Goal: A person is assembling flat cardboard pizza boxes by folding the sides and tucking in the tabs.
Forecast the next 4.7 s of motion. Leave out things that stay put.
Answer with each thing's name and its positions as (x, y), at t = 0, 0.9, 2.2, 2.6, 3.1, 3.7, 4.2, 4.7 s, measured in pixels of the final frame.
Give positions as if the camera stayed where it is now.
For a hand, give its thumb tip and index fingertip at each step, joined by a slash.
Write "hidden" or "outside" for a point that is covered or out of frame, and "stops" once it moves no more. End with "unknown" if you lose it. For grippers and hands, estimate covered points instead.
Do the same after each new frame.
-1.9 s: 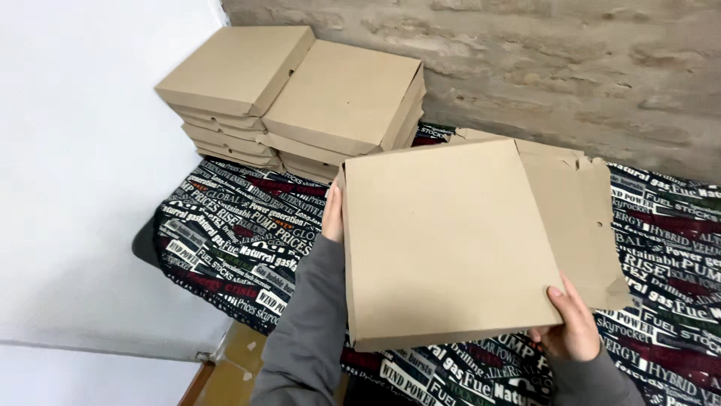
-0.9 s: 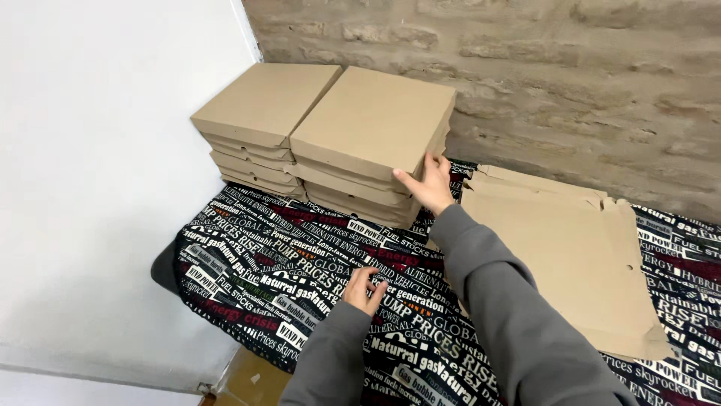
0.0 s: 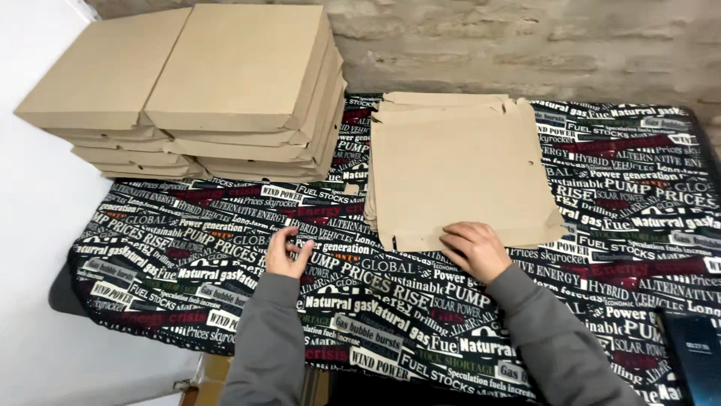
cardboard pizza box lid with hole: (462, 175) (479, 161) (443, 161) (439, 167) (441, 169) (444, 169) (452, 167) (444, 188)
left hand: (311, 243)/(296, 229) (407, 227)/(406, 226) (357, 206)/(347, 183) (345, 198)/(338, 188) (352, 211)/(350, 191) (350, 198)/(354, 194) (365, 203)/(365, 187) (369, 209)/(360, 177)
right hand: (442, 250)/(441, 238) (455, 228)/(456, 228) (496, 222)/(490, 209) (493, 220)/(489, 211) (503, 217)/(509, 210) (510, 214)/(513, 212) (510, 215)/(514, 213) (445, 266)/(451, 262)

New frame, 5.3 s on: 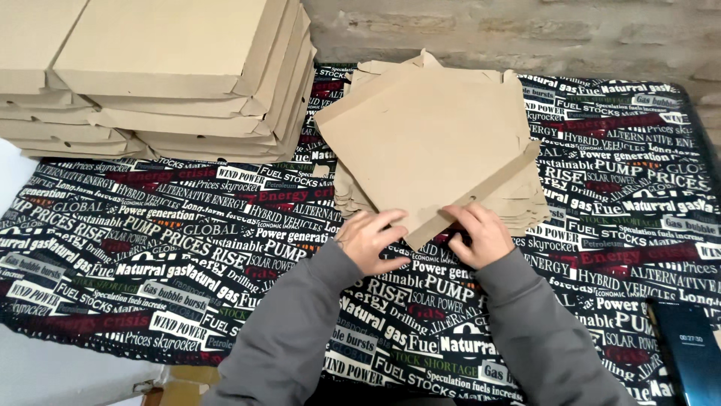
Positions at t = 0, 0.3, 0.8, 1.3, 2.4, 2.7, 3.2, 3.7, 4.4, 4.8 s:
cardboard pizza box lid with hole: (424, 149) (423, 147) (434, 147) (438, 147) (438, 145) (435, 144) (446, 128) (448, 112) (450, 112) (466, 112)
left hand: (407, 258)/(407, 233) (413, 253)/(408, 244) (409, 236)/(400, 239) (406, 234)/(395, 240) (423, 243)/(420, 226) (392, 225)/(388, 223) (390, 221)/(386, 222) (389, 220)/(381, 224) stops
right hand: (454, 233)/(444, 208) (446, 224)/(444, 214) (437, 224)/(443, 221) (436, 228)/(438, 222) (419, 239)/(418, 226) (474, 202)/(483, 188) (552, 181)/(573, 172) (560, 190)/(568, 186) (582, 186)/(570, 158) (588, 183)/(580, 159)

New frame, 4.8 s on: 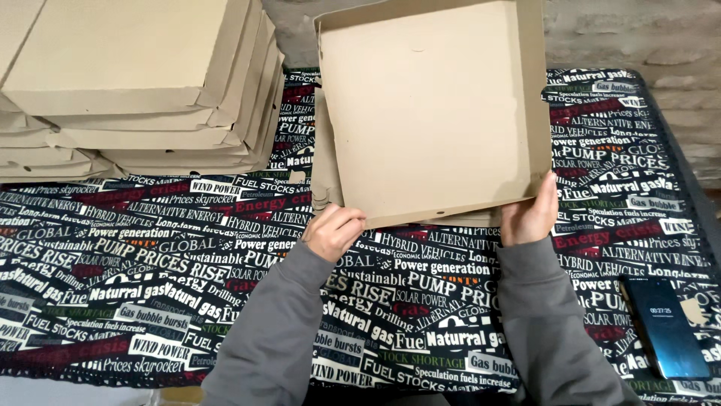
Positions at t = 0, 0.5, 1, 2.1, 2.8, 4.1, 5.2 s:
cardboard pizza box lid with hole: (434, 111) (429, 145) (417, 223) (411, 266) (415, 265) (413, 173) (102, 41)
left hand: (367, 223)/(359, 228) (396, 247)/(393, 241) (242, 177)/(254, 172) (287, 182)/(296, 168) (287, 189)/(301, 171) (299, 191)/(295, 169) (134, 109)/(66, 71)
right hand: (554, 172)/(546, 149) (490, 186)/(503, 179) (504, 187)/(501, 184) (483, 190)/(482, 188) (477, 185)/(477, 185) (522, 178)/(500, 157) (466, 194)/(461, 182)

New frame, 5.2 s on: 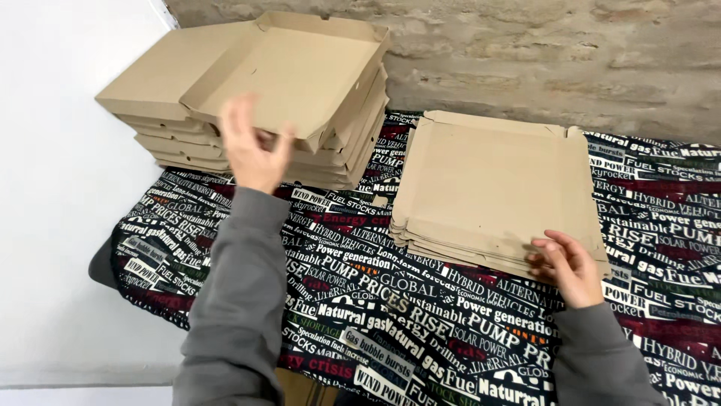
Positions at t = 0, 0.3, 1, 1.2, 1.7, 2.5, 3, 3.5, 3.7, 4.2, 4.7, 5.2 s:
cardboard pizza box base tray: (496, 186) (496, 186) (496, 186) (496, 186) (501, 185) (505, 193) (512, 195) (518, 196) (514, 193) (501, 179) (492, 183) (476, 195)
left hand: (289, 125)/(254, 95) (321, 115)/(310, 109) (403, 232)/(405, 215) (402, 231)/(401, 217) (403, 231)/(396, 207) (420, 223)/(424, 225) (429, 239)/(428, 233) (443, 247)/(440, 234) (442, 247)/(440, 235) (417, 224)/(412, 220) (398, 215)/(395, 209) (437, 241)/(434, 227)
right hand: (548, 246)/(544, 235) (527, 254)/(531, 237) (520, 262)/(525, 244) (520, 261)/(525, 245) (520, 262)/(523, 246) (519, 259)/(520, 246) (522, 255)/(523, 254) (519, 257)/(520, 256) (514, 258)/(514, 254) (588, 243)/(607, 234) (588, 249)/(593, 221) (505, 274)/(508, 268)

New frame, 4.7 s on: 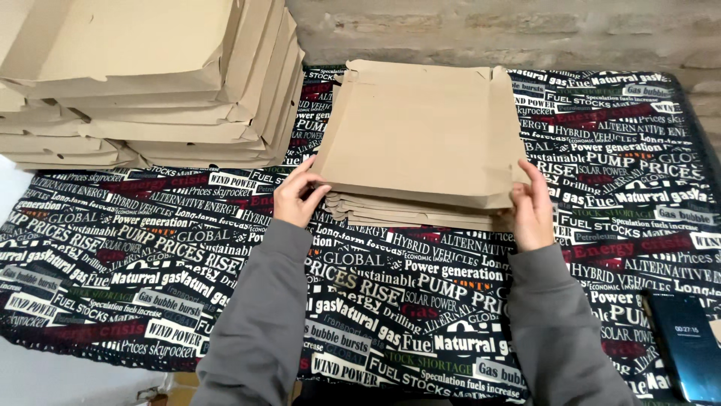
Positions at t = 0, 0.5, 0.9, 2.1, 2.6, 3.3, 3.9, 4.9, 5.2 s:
cardboard pizza box base tray: (419, 138) (405, 153) (405, 151) (406, 163) (413, 210) (414, 271) (417, 270) (386, 234) (385, 209)
left hand: (329, 186)/(324, 181) (372, 208)/(367, 194) (418, 249)/(413, 251) (426, 268)/(412, 262) (436, 303)/(435, 269) (315, 179)/(321, 174) (305, 188)/(318, 186) (284, 170)/(293, 165) (271, 166)/(282, 156)
right hand: (516, 193)/(519, 163) (444, 230)/(446, 224) (440, 226)/(444, 223) (479, 196)/(498, 183) (503, 204)/(518, 186) (484, 208)/(487, 181) (489, 210)/(486, 181) (457, 224)/(456, 211) (481, 219)/(476, 194)

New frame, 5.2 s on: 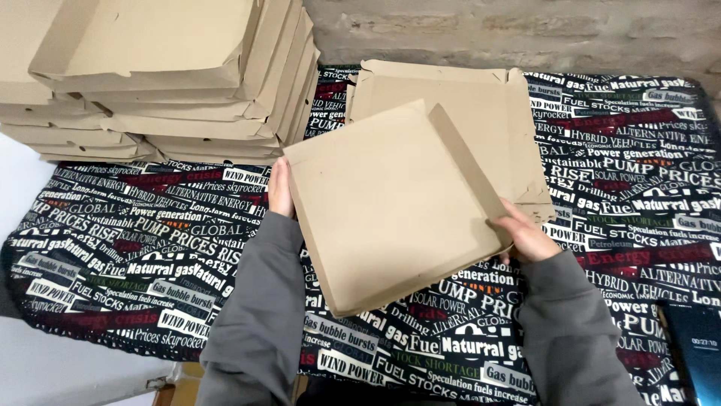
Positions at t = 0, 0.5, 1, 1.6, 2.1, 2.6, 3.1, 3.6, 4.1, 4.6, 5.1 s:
cardboard pizza box lid with hole: (146, 29) (146, 29) (146, 29) (146, 29) (154, 6) outside (504, 29) (451, 97) (435, 127) (434, 129) (405, 190)
cardboard pizza box base tray: (394, 208) (443, 146) (461, 69) (436, 105) (433, 106) (433, 106) (433, 106) (433, 126) (432, 142) (431, 144) hidden
left hand: (283, 161)/(295, 152) (336, 182)/(333, 161) (327, 174)/(328, 168) (327, 176)/(321, 165) (255, 68)/(235, 58) (217, 98)/(196, 94) (333, 106)/(339, 106) (371, 140)/(357, 156) (360, 178)/(347, 187) (357, 193)/(341, 178) (308, 139)/(307, 146)
right hand: (491, 220)/(487, 195) (527, 196)/(532, 176) (535, 138)/(540, 117) (513, 129)/(528, 128) (487, 194)/(502, 175) (485, 192)/(495, 166) (555, 146)/(559, 133) (508, 145)/(516, 149) (500, 165)/(506, 170) (501, 171)/(501, 170) (493, 231)/(491, 217)

